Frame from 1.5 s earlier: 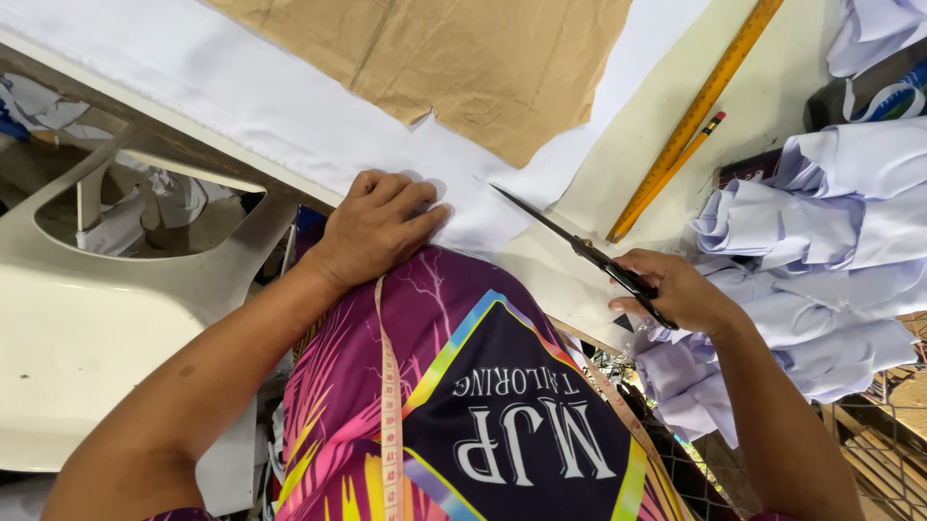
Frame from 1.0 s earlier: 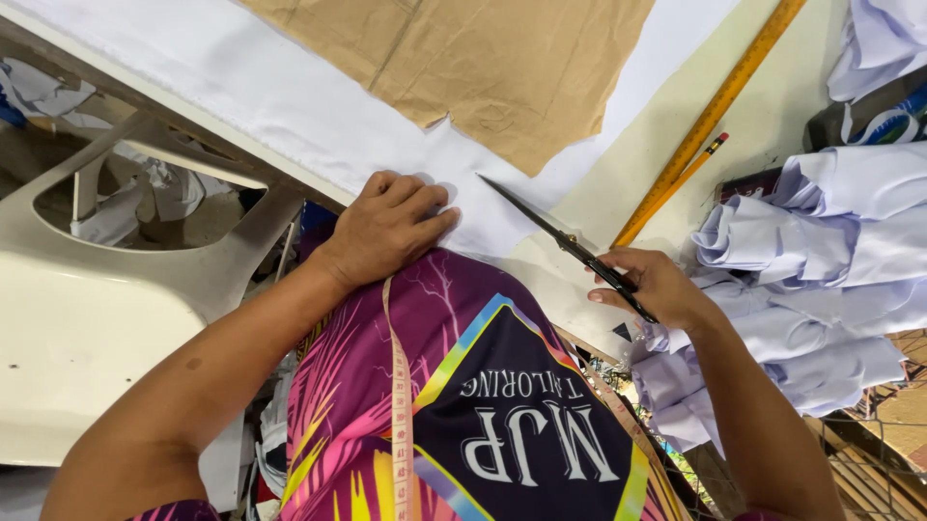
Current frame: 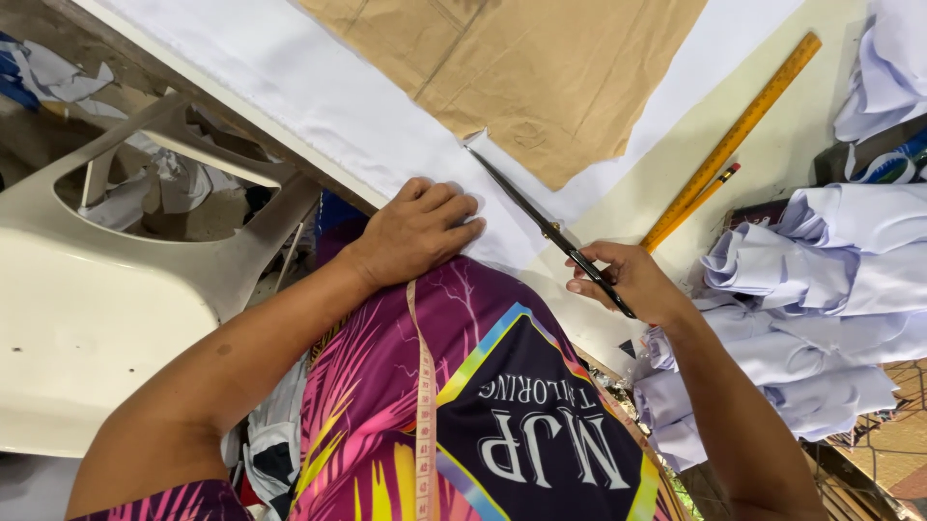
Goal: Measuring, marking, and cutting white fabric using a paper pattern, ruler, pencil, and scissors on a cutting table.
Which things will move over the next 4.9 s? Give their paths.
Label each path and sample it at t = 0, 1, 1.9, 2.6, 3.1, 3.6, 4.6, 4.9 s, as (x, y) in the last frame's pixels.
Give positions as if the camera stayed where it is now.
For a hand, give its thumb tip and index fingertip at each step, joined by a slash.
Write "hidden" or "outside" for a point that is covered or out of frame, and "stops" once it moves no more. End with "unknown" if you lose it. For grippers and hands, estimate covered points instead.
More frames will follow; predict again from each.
black tailor's scissors: (555, 234) (543, 230) (461, 331) (457, 298) (446, 296) (387, 227) (384, 167) (380, 154)
brown paper pattern: (514, 61) (514, 61) outside outside outside stops
large white fabric sheet: (326, 94) (283, 31) outside outside stops
left hand: (479, 232)/(476, 227) (443, 226)/(444, 222) (442, 121)/(448, 109) (518, 5)/outside (437, 164)/(477, 128) (432, 109)/(456, 112) (429, 105)/(463, 110) (420, 112)/(461, 110)
right hand: (569, 286)/(568, 267) (556, 283)/(563, 263) (425, 385)/(445, 365) (410, 372)/(433, 338) (407, 361)/(422, 332) (324, 272)/(342, 258) (309, 168)/(314, 184) (318, 146)/(312, 160)

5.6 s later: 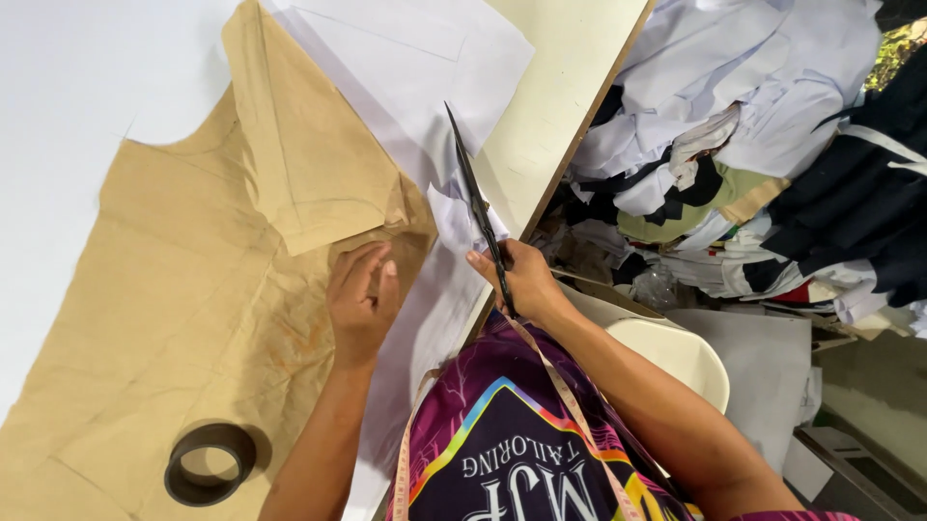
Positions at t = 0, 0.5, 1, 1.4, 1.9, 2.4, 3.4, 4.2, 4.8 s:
black tailor's scissors: (479, 208) (455, 203) (438, 191) (437, 180) (444, 158) (457, 136) (550, 34) (575, 8) (591, 58)
brown paper pattern: (217, 311) (217, 311) (217, 311) (217, 311) (217, 311) (217, 311) (217, 311) (217, 311) (240, 327)
small white fabric scrap: hidden hidden hidden hidden hidden hidden (517, 6) (503, 40) (557, 34)
left hand: (390, 261)/(390, 246) (386, 257)/(385, 248) (387, 256)/(386, 247) (387, 255)/(386, 249) (389, 254)/(387, 248) (393, 256)/(390, 245) (490, 185)/(465, 172) (543, 109)/(523, 78) (317, 200)/(304, 214)
right hand: (471, 255)/(482, 265) (440, 233)/(446, 253) (413, 209)/(415, 243) (414, 194)/(413, 227) (429, 166)/(418, 202) (448, 142)/(431, 181) (577, 25)/(556, 87) (605, 3)/(591, 61) (647, 74)/(626, 77)

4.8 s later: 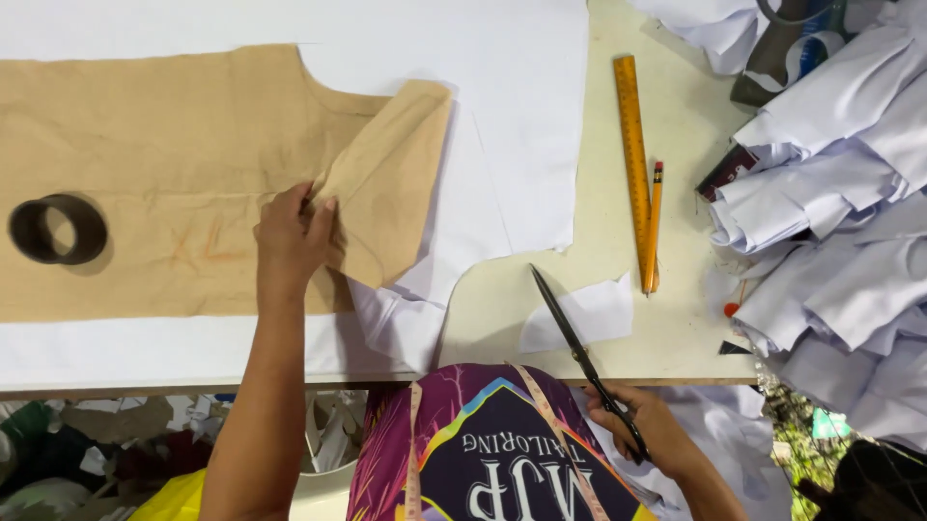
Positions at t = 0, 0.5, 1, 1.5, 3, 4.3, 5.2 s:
black tailor's scissors: (582, 356) (550, 318) (551, 312) (539, 278) (524, 208) (584, 113) (514, 116)
brown paper pattern: (188, 188) (239, 201) (260, 209) (263, 209) (206, 197) (275, 224) (255, 214)
black metal gear weight: (307, 211) (293, 309) (301, 310) (302, 308) hidden (317, 267) (313, 262)
left hand: (326, 201)/(315, 193) (301, 295)/(295, 297) (306, 293)/(301, 297) (309, 290)/(303, 296) (359, 130)/(342, 95) (328, 255)/(308, 237) (323, 246)/(310, 229)
right hand: (590, 414)/(584, 395) (551, 371)/(550, 355) (548, 360)/(547, 358) (536, 326)/(537, 328) (523, 243)/(528, 264) (632, 133)/(623, 127) (549, 145)/(555, 135)

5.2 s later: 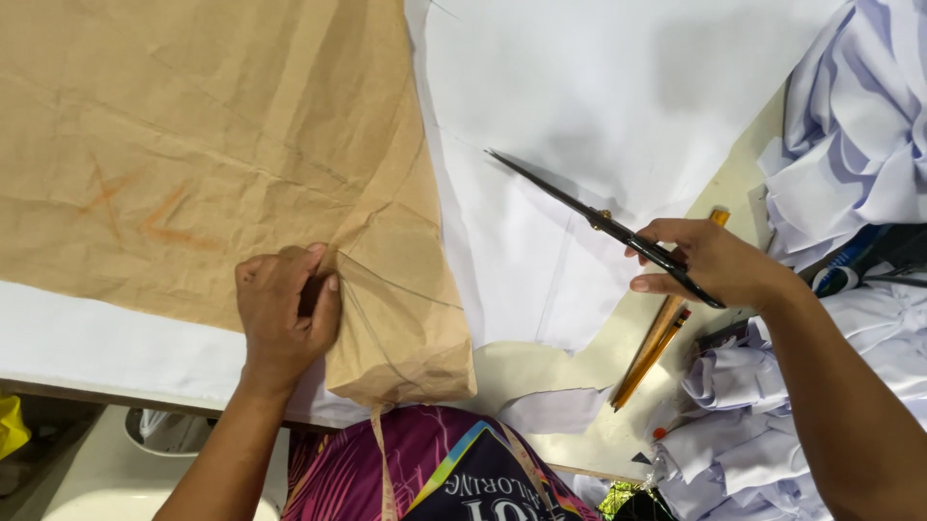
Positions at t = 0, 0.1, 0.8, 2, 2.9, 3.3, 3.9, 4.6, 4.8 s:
black tailor's scissors: (603, 223) (594, 220) (552, 220) (489, 233) (429, 237) (423, 230) (405, 208) (491, 173) (537, 135)
brown paper pattern: (217, 159) (213, 156) (192, 142) (143, 111) (62, 74) stops
left hand: (329, 275)/(322, 253) (330, 275)/(322, 253) (333, 278)/(327, 249) (331, 298)/(331, 260) (359, 76)/(391, 46) (355, 73)/(391, 36) (333, 56)/(387, 30) (365, 111)/(391, 60) (365, 107)/(393, 56)
right hand: (632, 284)/(631, 264) (624, 284)/(624, 261) (570, 288)/(582, 267) (483, 311)/(500, 294) (401, 307)/(418, 303) (387, 312)/(403, 311) (365, 270)/(367, 287) (496, 239)/(496, 251) (553, 205)/(556, 204)

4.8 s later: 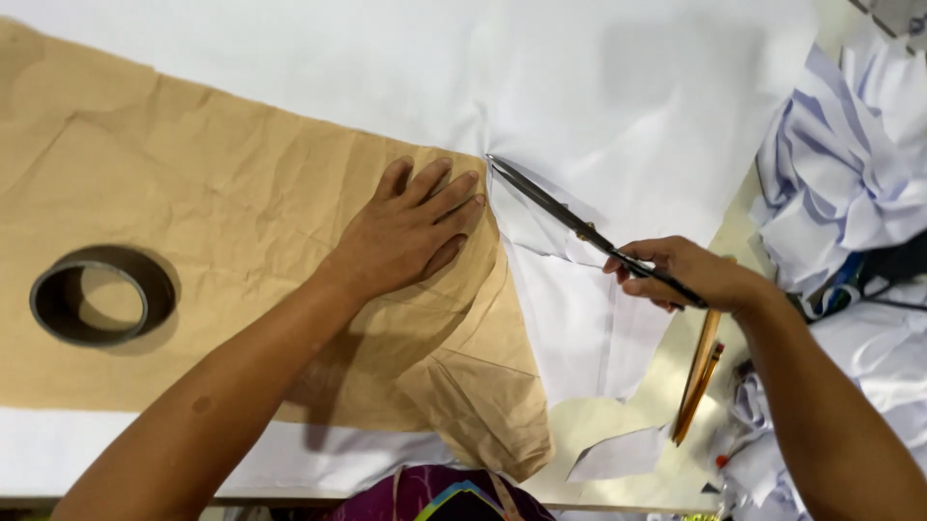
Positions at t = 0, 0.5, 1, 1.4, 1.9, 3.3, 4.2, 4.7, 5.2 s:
black tailor's scissors: (589, 233) (587, 206) (642, 236) (668, 277) (609, 274) (573, 191) (511, 166) (470, 156) (414, 153)
left hand: (462, 236)/(481, 200) (466, 237)/(479, 202) (464, 235)/(473, 202) (467, 237)/(475, 203) (466, 239)/(477, 203) (466, 229)/(474, 204) (458, 229)/(464, 206) (464, 252)/(467, 216) (299, 235)/(307, 205)
right hand: (615, 285)/(612, 280) (631, 256)/(620, 245) (689, 290)/(671, 275) (695, 342)/(689, 324) (645, 333)/(630, 318) (615, 239)/(617, 228) (556, 214)/(553, 202) (514, 210)/(525, 201) (445, 214)/(458, 186)

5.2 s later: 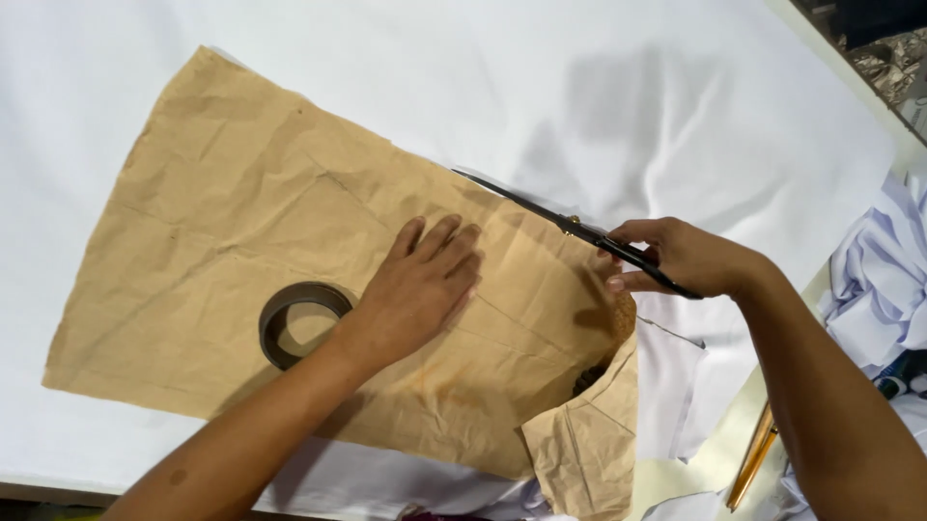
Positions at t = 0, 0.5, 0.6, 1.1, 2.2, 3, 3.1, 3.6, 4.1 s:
black tailor's scissors: (572, 227) (531, 206) (531, 206) (494, 184) (396, 136) (411, 153) (477, 193) (572, 405) (342, 471)
left hand: (477, 290)/(482, 263) (473, 289)/(473, 259) (473, 289)/(474, 259) (397, 249)/(411, 216) (295, 202)/(296, 149) (270, 211)/(261, 147) (196, 248)/(183, 187) outside (261, 167)/(284, 106)
right hand: (603, 287)/(603, 259) (559, 266)/(567, 251) (561, 266)/(569, 255) (529, 245)/(532, 232) (433, 202)/(447, 190) (448, 226)/(465, 219) (501, 271)/(516, 254) (551, 480)/(554, 429) outside/(310, 520)

